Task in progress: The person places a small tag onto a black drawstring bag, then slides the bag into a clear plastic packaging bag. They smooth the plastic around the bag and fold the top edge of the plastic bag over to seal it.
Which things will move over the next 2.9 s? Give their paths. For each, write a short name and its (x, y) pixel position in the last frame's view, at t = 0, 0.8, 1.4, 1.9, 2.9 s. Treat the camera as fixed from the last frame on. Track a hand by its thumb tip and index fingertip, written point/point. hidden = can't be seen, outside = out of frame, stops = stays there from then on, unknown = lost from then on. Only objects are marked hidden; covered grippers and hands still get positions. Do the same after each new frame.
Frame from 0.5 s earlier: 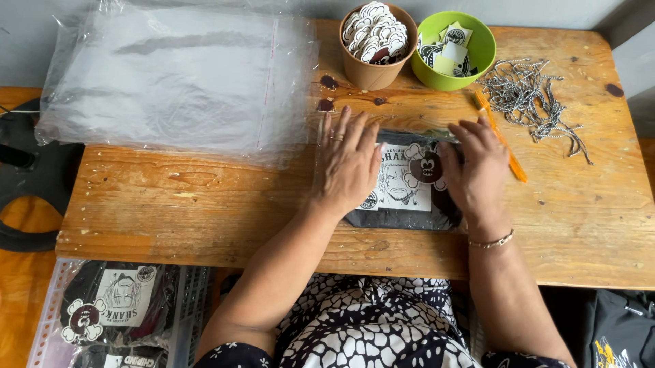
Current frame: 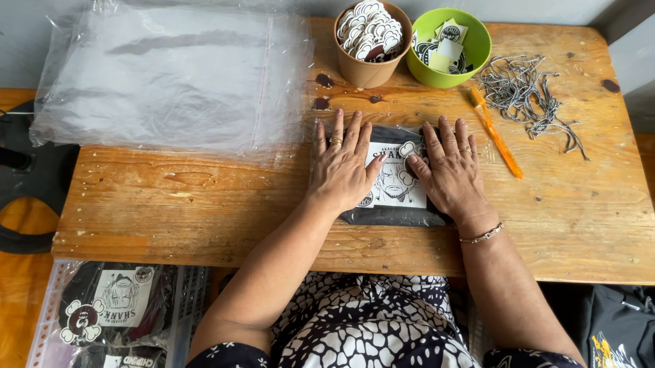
left hand: (384, 156)/(368, 125) (383, 159)/(367, 125) (383, 161)/(368, 127) (383, 162)/(368, 127) (367, 178)/(378, 135)
right hand: (407, 156)/(427, 125) (406, 159)/(426, 125) (406, 160)/(426, 126) (405, 161)/(426, 126) (372, 181)/(383, 142)

